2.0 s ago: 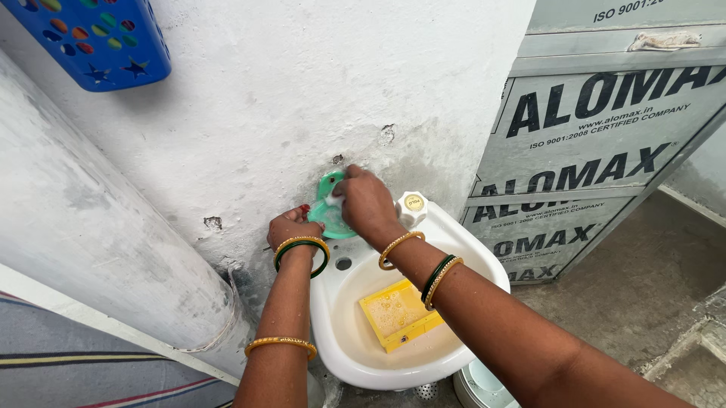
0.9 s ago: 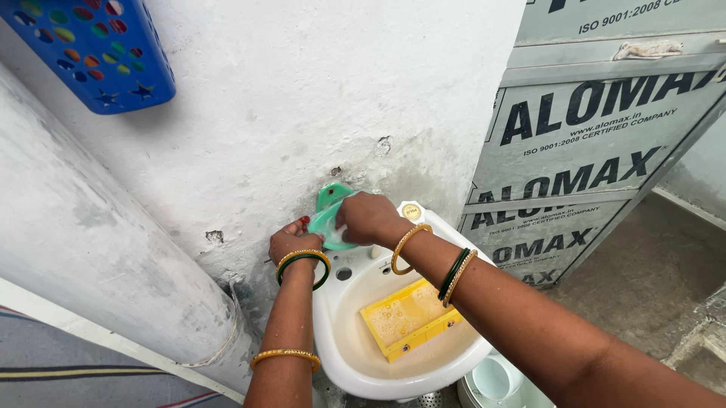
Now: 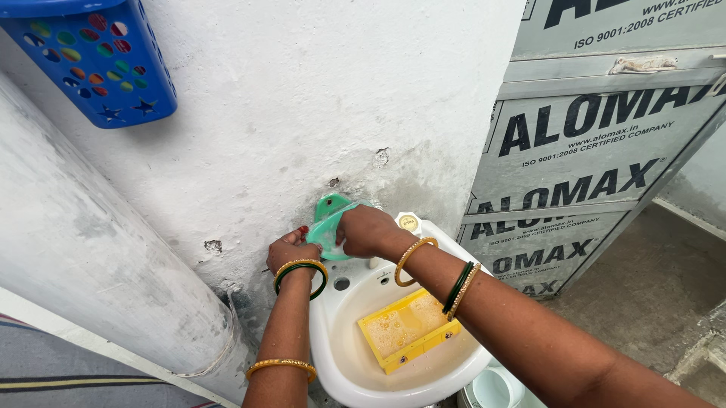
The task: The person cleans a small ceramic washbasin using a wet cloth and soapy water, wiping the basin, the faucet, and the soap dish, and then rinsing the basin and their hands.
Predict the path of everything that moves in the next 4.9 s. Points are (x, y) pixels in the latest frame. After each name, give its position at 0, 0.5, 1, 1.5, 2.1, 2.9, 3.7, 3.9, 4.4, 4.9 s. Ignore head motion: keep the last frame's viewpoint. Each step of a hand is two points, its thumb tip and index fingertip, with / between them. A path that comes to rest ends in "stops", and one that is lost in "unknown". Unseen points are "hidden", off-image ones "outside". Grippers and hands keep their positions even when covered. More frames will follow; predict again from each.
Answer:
small white cloth: (337, 245) (344, 251) (356, 268) (294, 262) (362, 269) hidden (391, 233) (413, 202) (384, 223) (369, 217)
left hand: (320, 248)/(305, 234) (318, 246)/(304, 234) (317, 245)/(304, 230) (339, 254)/(347, 236) (358, 243)/(338, 250) (375, 243)/(339, 247) (350, 230)/(345, 229) (378, 217)/(375, 229) (377, 244)/(375, 246) (367, 235)/(383, 227)
right hand: (354, 247)/(344, 247) (355, 257)/(345, 257) (366, 256)/(359, 250) (341, 258)/(314, 264) (361, 251)/(350, 248) (366, 238)/(353, 236) (399, 210)/(379, 229) (405, 200)/(404, 187) (391, 219)/(382, 223) (375, 217)/(367, 212)

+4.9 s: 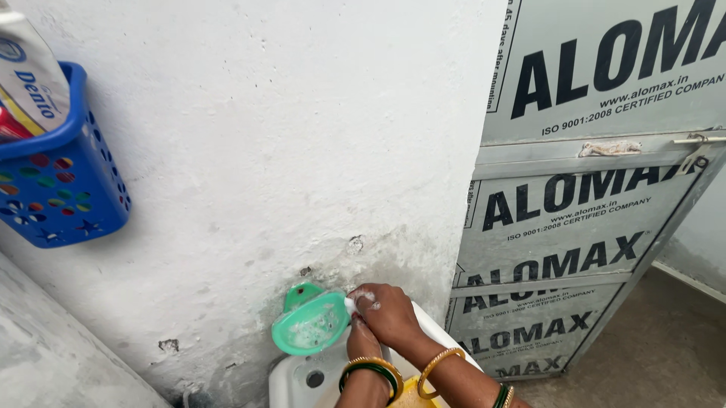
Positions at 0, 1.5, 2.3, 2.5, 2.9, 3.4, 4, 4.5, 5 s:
small white cloth: (353, 305) (349, 312) (343, 305) (370, 302) hidden hidden hidden hidden (401, 359)
left hand: (355, 313)/(374, 303) (357, 329)/(369, 324) (342, 319)/(342, 322) (347, 314)/(353, 306) (375, 298)/(359, 291) (373, 295)/(366, 291) (377, 295)/(370, 283) (386, 301)/(383, 299) (381, 348)/(354, 315)
right hand: (359, 306)/(352, 299) (329, 291)/(346, 309) (362, 276)/(358, 286) (386, 306)/(364, 312) (356, 291)/(350, 303) (354, 301)/(349, 310) (357, 293)/(345, 307) (375, 303)/(366, 320) (392, 363)/(403, 366)

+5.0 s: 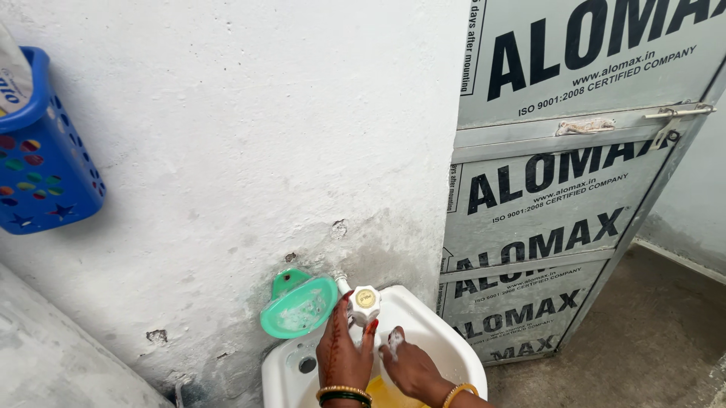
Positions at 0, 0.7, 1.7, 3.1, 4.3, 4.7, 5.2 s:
small white cloth: (395, 339) (392, 374) (321, 348) hidden (320, 341) (346, 330) (334, 330)
left hand: (372, 327)/(345, 295) outside/(367, 392) (325, 391)/(316, 352) (307, 348)/(303, 338) (326, 382)/(316, 345) (328, 380)/(318, 336) (324, 378)/(310, 332)
right hand: (386, 343)/(398, 346) (399, 386)/(397, 379) (360, 366)/(329, 347) (337, 365)/(338, 364) (346, 379)/(327, 343) (364, 337)/(347, 327) (349, 338)/(340, 325)

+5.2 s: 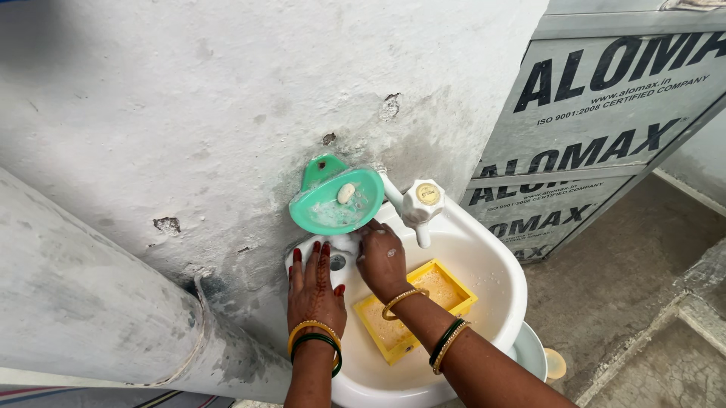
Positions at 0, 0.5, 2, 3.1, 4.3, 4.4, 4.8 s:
small white cloth: (351, 241) (355, 239) (346, 250) (390, 237) (407, 203) (414, 193) (411, 191)
left hand: (340, 290)/(323, 242) (343, 289)/(327, 250) (334, 266)/(339, 245) (391, 251)/(392, 223) (391, 217)/(397, 210) (399, 199)/(398, 198) (401, 204)/(401, 203)
right hand: (367, 251)/(356, 237) (375, 240)/(364, 233) (355, 259)/(351, 258) (398, 236)/(396, 229) (405, 219)/(400, 210) (419, 212)/(417, 209) (423, 210)/(419, 205)

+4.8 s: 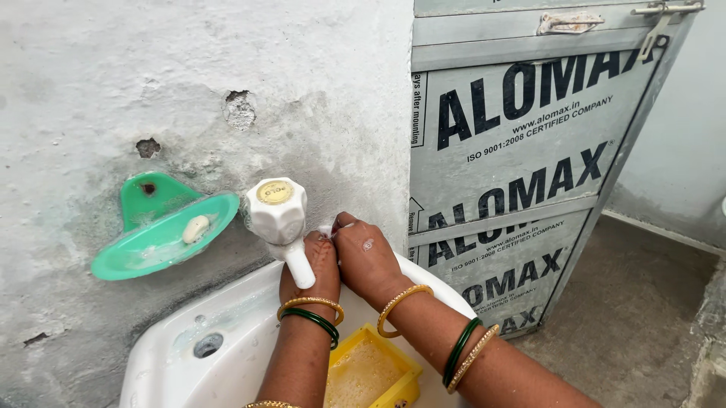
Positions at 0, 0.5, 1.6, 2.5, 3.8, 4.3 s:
small white cloth: (328, 231) hidden (212, 304) (272, 267) outside (141, 362)
left hand: (320, 249)/(322, 250) (292, 265)/(297, 262) (210, 331)/(207, 326) (270, 305)/(267, 313) outside (142, 380)/(138, 360)
right hand: (343, 250)/(338, 245) (306, 276)/(306, 267) (235, 323)/(233, 314) (294, 320)/(289, 307) outside (158, 361)/(142, 359)

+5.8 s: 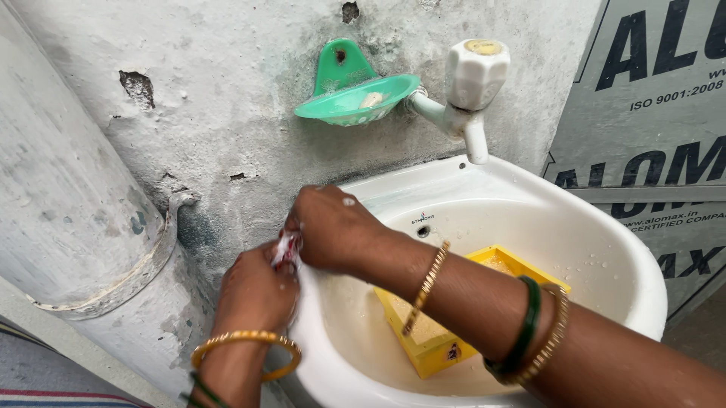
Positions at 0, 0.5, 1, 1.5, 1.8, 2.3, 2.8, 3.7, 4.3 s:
small white cloth: (286, 249) (295, 268) (303, 273) (313, 244) (320, 299) (299, 191) (330, 210) (489, 159) (512, 187)
left hand: (284, 266)/(284, 248) (295, 285)/(290, 266) (310, 300)/(297, 268) (327, 268)/(303, 268) (328, 306)/(314, 309) (304, 223)/(302, 224) (328, 224)/(307, 214) (483, 202)/(482, 177) (508, 198)/(512, 178)
right hand: (295, 249)/(290, 242) (316, 269)/(312, 250) (327, 265)/(306, 256) (326, 245)/(302, 232) (337, 316)/(306, 301) (314, 207)/(309, 207) (349, 228)/(355, 231) (499, 186)/(497, 182) (541, 197)/(513, 187)

